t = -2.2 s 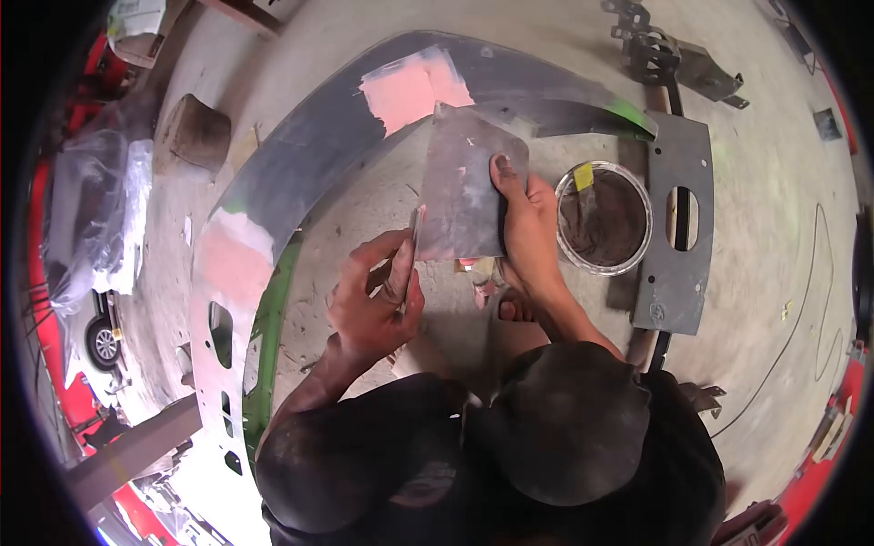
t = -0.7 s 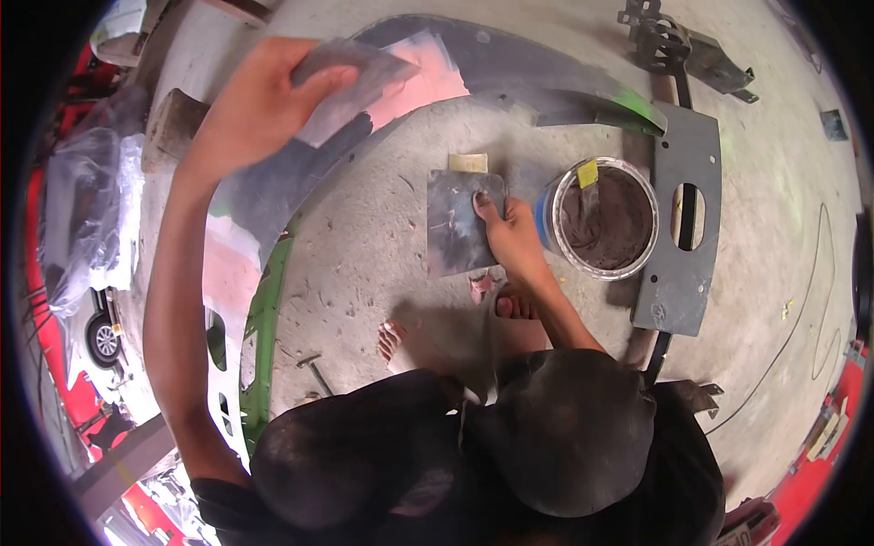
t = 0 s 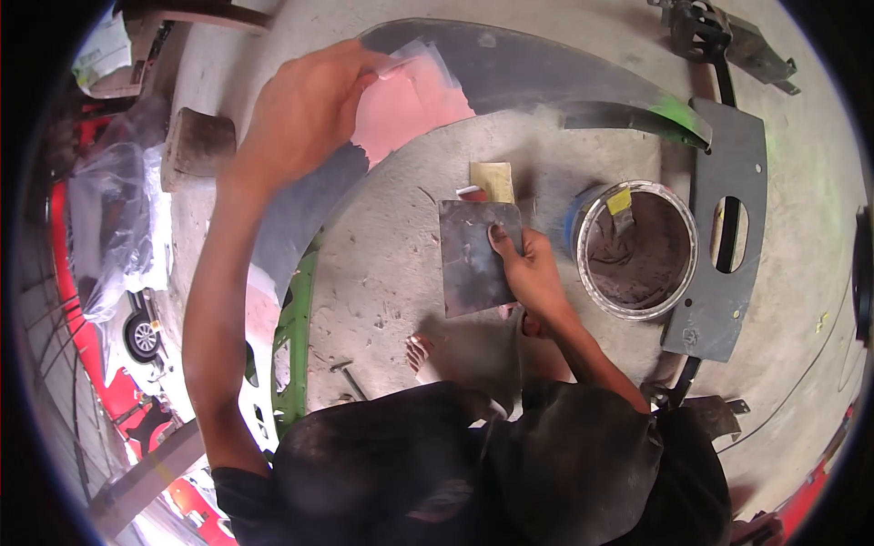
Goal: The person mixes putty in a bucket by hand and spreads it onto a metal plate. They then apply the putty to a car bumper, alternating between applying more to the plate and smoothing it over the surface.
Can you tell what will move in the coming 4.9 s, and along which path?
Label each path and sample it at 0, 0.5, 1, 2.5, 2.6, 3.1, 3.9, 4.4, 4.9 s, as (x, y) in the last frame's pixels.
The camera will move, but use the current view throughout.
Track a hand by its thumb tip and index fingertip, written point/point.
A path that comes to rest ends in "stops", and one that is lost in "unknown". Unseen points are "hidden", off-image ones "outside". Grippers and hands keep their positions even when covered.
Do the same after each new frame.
square metal mixing plate: (479, 257) (481, 251) (479, 251) (446, 262) (445, 266) (459, 256) (497, 236) (499, 249) (501, 246)
thin metal putty spreader: (389, 66) (412, 91) (429, 120) (405, 333) (407, 331) (340, 337) (332, 287) (358, 85) (400, 78)
left hand: (364, 82)/(381, 63) (377, 112)/(416, 83) (382, 153)/(429, 116) (412, 349)/(408, 334) (412, 344)/(411, 331) (335, 334)/(342, 323) (311, 287)/(320, 269) (341, 81)/(343, 68) (371, 75)/(410, 75)
right hand: (493, 229)/(488, 243) (497, 219)/(488, 237) (496, 221)/(486, 237) (478, 227)/(452, 244) (477, 228)/(451, 248) (475, 227)/(472, 245) (512, 210)/(509, 230) (519, 221)/(513, 243) (520, 218)/(521, 242)

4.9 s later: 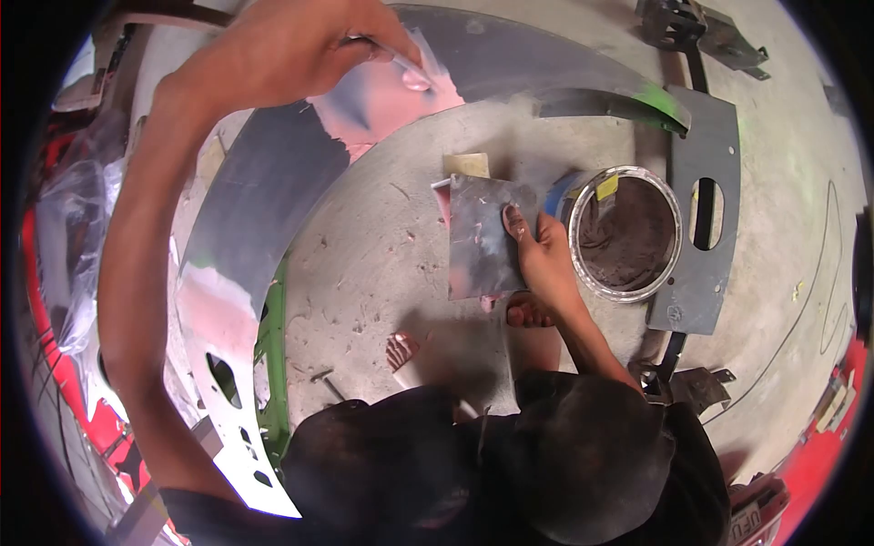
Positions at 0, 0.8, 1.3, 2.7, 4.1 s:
square metal mixing plate: (490, 238) (466, 259) (462, 255) (458, 274) (434, 264)
thin metal putty spreader: (396, 60) (411, 71) (397, 92) (283, 170) (405, 82)
left hand: (365, 56)/(407, 57) (350, 84)/(419, 73) (353, 88)/(419, 77) (251, 187)/(288, 169) (349, 83)/(423, 70)
right hand: (509, 208)/(510, 232) (484, 231)/(479, 248) (478, 230)/(472, 244) (474, 250)/(474, 267) (447, 243)/(450, 256)

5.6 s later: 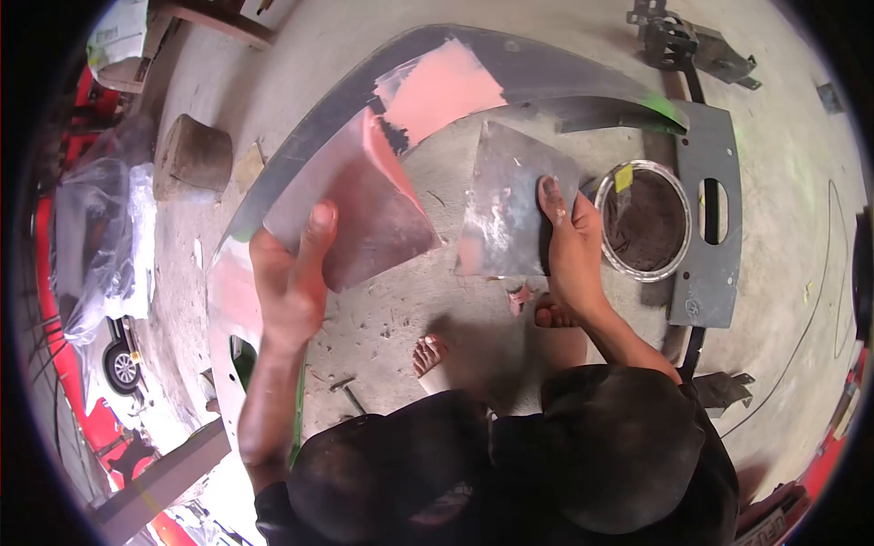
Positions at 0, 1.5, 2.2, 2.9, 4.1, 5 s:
square metal mixing plate: (516, 205) (514, 222) (526, 212) (534, 205) (528, 204) (538, 180)
thin metal putty spreader: (358, 205) (425, 273) (391, 253) (406, 53) (463, 62) (436, 261)
left hand: (322, 205)/(334, 193) (405, 281)/(418, 265) (380, 239)/(382, 226) (397, 50)/(392, 35) (418, 44)/(458, 45) (424, 272)/(445, 254)
right hand: (547, 181)/(528, 192) (538, 193)/(529, 214) (545, 185)/(539, 203) (553, 179)/(546, 206) (548, 176)/(542, 204) (576, 144)/(548, 164)

